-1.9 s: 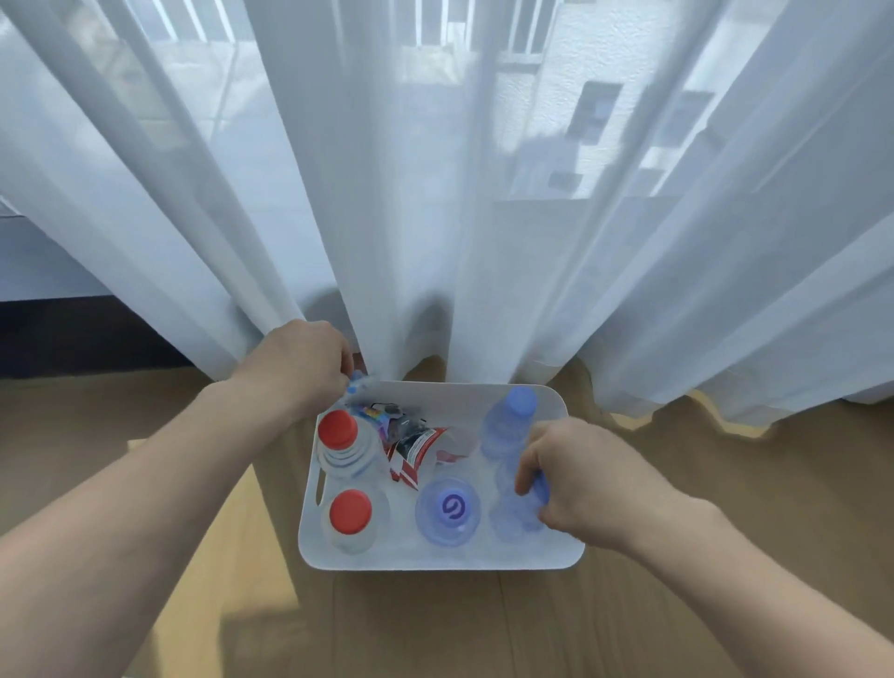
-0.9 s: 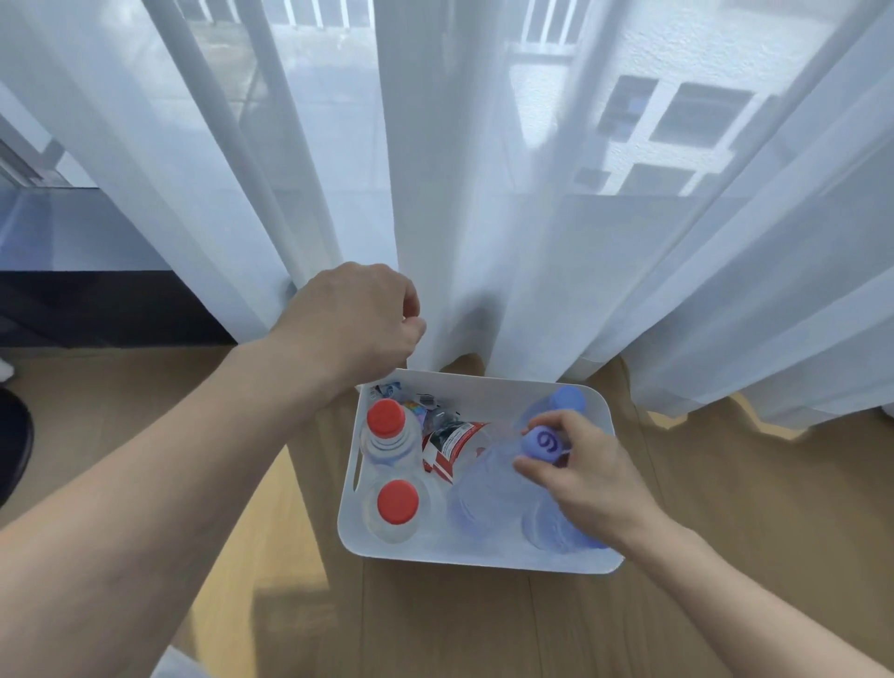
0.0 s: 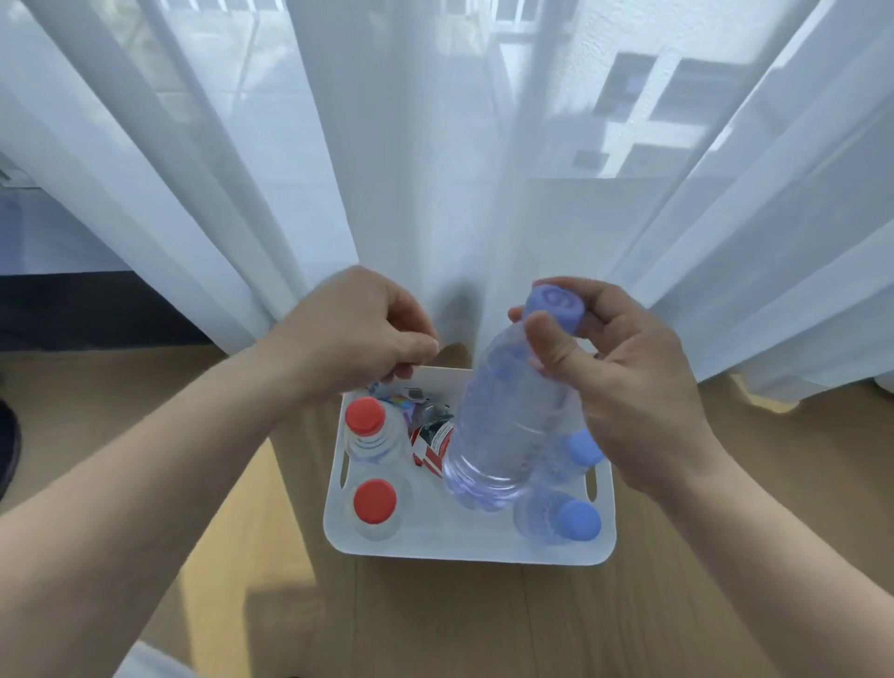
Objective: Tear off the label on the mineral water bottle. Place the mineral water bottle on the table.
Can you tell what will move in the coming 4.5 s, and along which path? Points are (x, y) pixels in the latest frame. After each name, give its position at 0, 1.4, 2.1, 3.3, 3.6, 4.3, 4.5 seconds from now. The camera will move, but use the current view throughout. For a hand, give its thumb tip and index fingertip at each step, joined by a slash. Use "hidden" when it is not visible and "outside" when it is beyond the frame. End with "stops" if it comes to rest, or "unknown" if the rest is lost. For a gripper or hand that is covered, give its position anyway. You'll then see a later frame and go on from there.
ribbed water bottle with purple logo cap: (511, 405) (413, 508) (413, 508) hidden hidden hidden hidden
left hand: (431, 347)/(437, 355) (376, 460)/(379, 403) unknown
right hand: (509, 320)/(528, 293) (342, 530)/(358, 458) unknown

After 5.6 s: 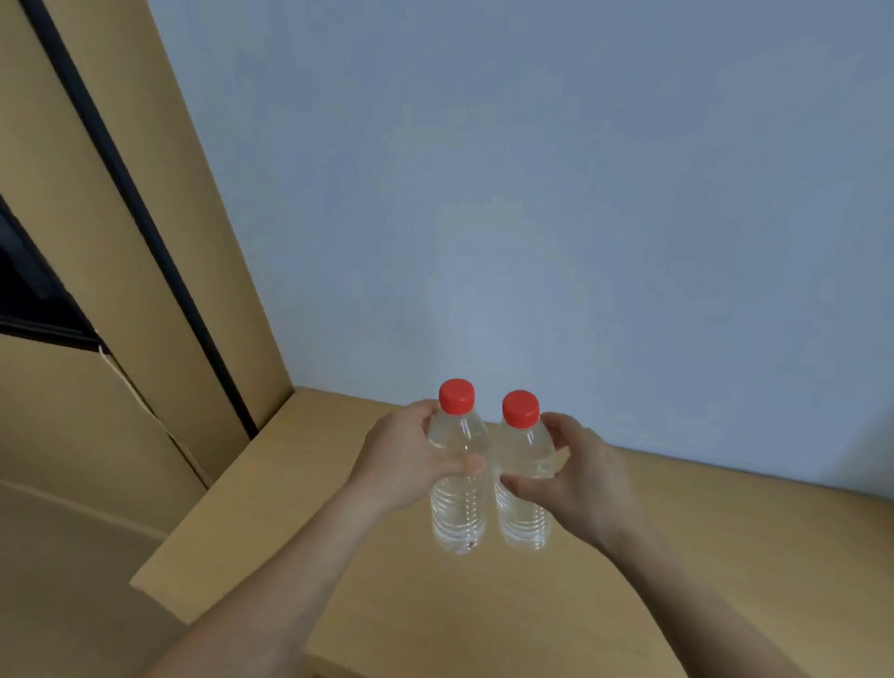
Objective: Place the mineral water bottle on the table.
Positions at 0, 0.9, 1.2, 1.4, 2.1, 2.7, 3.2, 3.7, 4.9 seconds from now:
red-capped water bottle: (458, 472) (482, 389) (462, 384) (464, 377) stops
red-capped water bottle: (522, 475) (509, 395) stops
left hand: (490, 465)/(470, 427) (477, 380)/(465, 348) (463, 368)/(442, 338) (502, 369)/(497, 357) unknown
right hand: (503, 480)/(526, 426) (490, 391)/(517, 367) (521, 377)/(546, 368) (583, 399)/(590, 391) unknown

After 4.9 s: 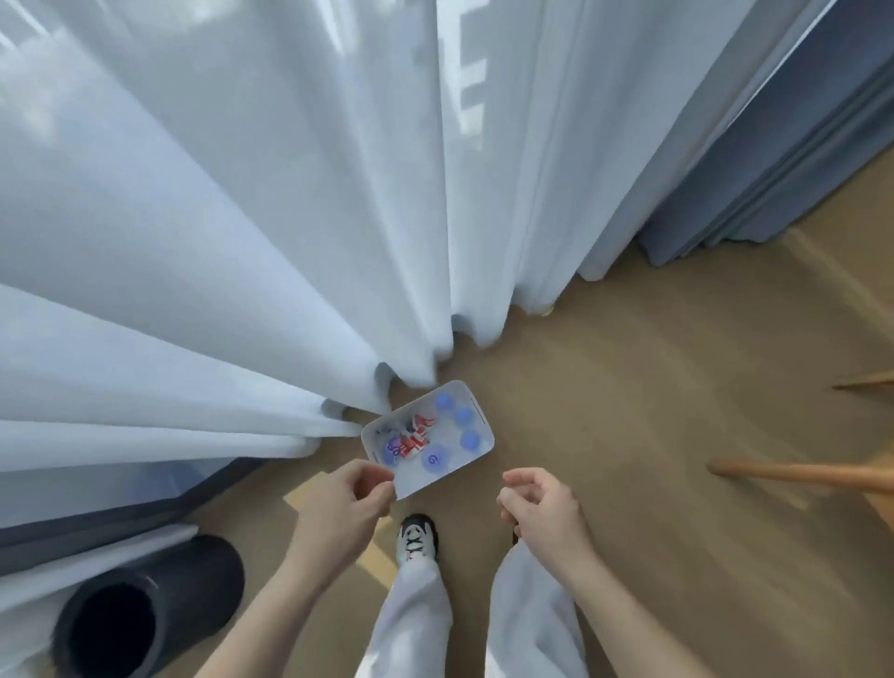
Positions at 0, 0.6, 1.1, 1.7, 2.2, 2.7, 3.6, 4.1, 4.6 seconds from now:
ribbed water bottle with purple logo cap: (434, 457) (434, 457) (430, 452) (357, 488) hidden hidden hidden hidden hidden
smooth blue-capped water bottle: (469, 439) (469, 439) (465, 445) (421, 398) hidden hidden hidden hidden hidden
left hand: (391, 489)/(399, 485) (438, 480)/(419, 440) (439, 457)/(429, 434) (332, 413)/(360, 415) unknown
right hand: (506, 498)/(500, 486) (471, 449)/(470, 420) (464, 452)/(463, 435) (407, 347)/(408, 361) unknown

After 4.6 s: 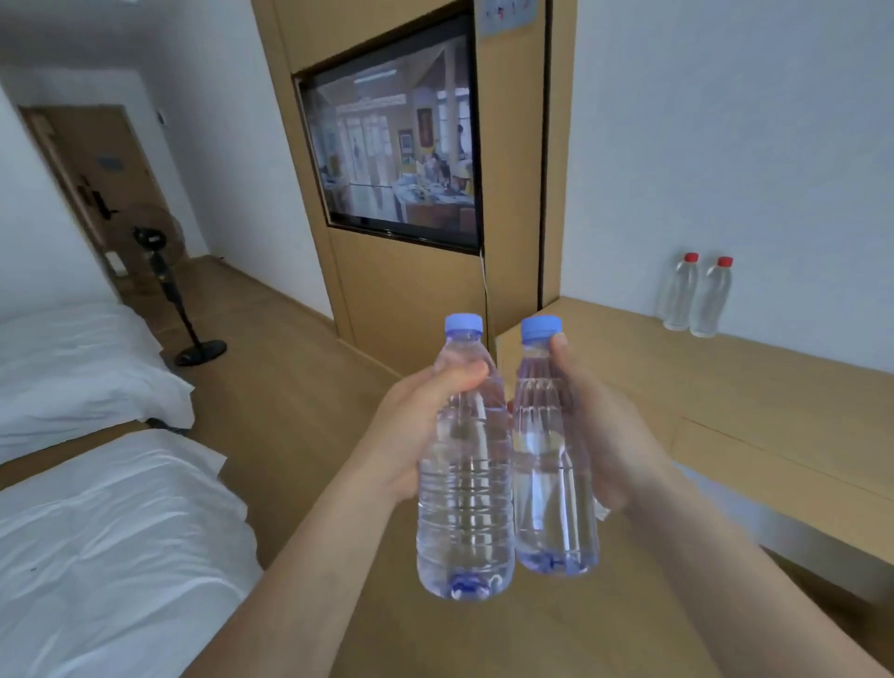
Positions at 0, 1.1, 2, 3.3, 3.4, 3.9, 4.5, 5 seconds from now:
ribbed water bottle with purple logo cap: (465, 464) (667, 287) (676, 290) hidden hidden hidden hidden hidden
smooth blue-capped water bottle: (552, 452) (703, 291) (696, 303) hidden hidden hidden hidden hidden
left hand: (487, 375)/(494, 380) (688, 280)/(678, 272) (686, 296)/(678, 286) outside outside unknown
right hand: (546, 335)/(511, 387) (695, 266)/(694, 268) (696, 297)/(701, 297) outside outside unknown

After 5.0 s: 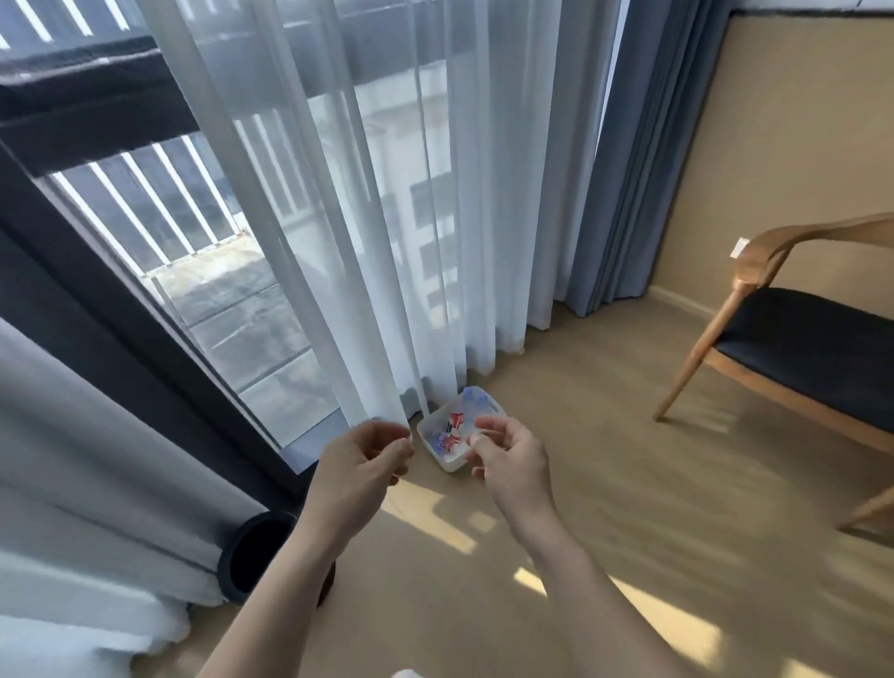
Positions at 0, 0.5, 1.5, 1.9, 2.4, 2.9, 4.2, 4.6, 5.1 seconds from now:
smooth blue-capped water bottle: hidden hidden (482, 384) (482, 384) (482, 400) (488, 354) (418, 184) (365, 287) hidden
smooth blue-capped water bottle: hidden hidden (470, 374) (470, 374) (470, 394) (472, 341) (395, 187) (369, 311) hidden
left hand: (405, 442)/(415, 436) (423, 277)/(426, 273) (458, 287)/(462, 288) (462, 374)/(463, 369) (467, 393)/(466, 390) (471, 337)/(469, 335) (360, 135)/(376, 163) (247, 256)/(274, 274) unknown
right hand: (474, 436)/(470, 425) (478, 295)/(475, 285) (491, 304)/(487, 299) (486, 383)/(491, 381) (480, 401)/(482, 396) (489, 342)/(489, 343) (380, 131)/(380, 159) (266, 223)/(284, 274) unknown

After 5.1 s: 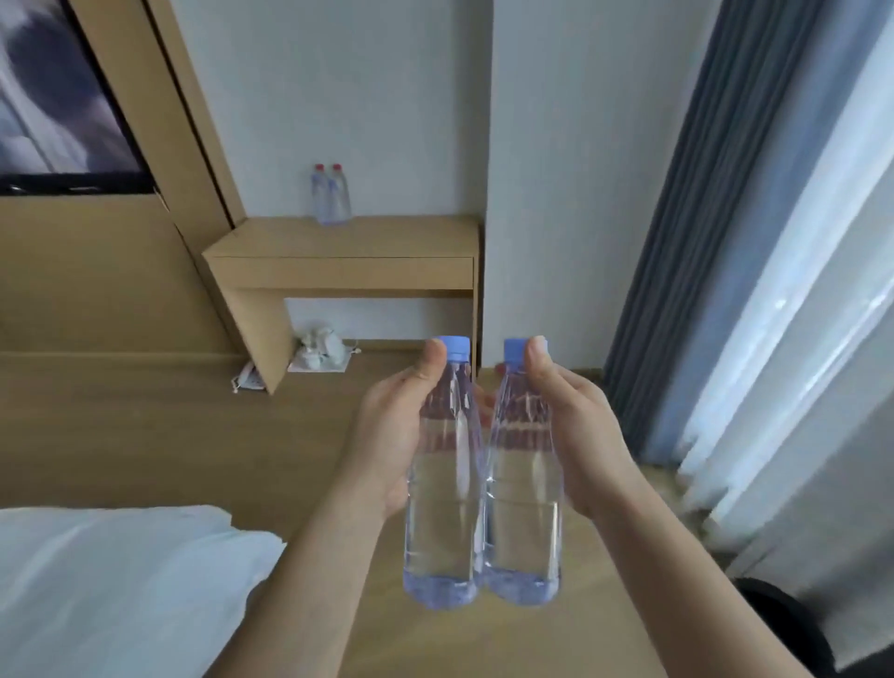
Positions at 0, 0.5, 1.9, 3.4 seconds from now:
smooth blue-capped water bottle: (521, 478) (445, 301) (265, 211) (319, 197)
smooth blue-capped water bottle: (444, 478) (401, 309) (239, 209) (307, 194)
left hand: (444, 341)/(480, 377) (388, 232)/(408, 254) (246, 177)/(253, 194) (315, 195)/(309, 190)
right hand: (530, 342)/(484, 378) (434, 227)/(405, 251) (254, 178)/(257, 200) (317, 192)/(319, 190)

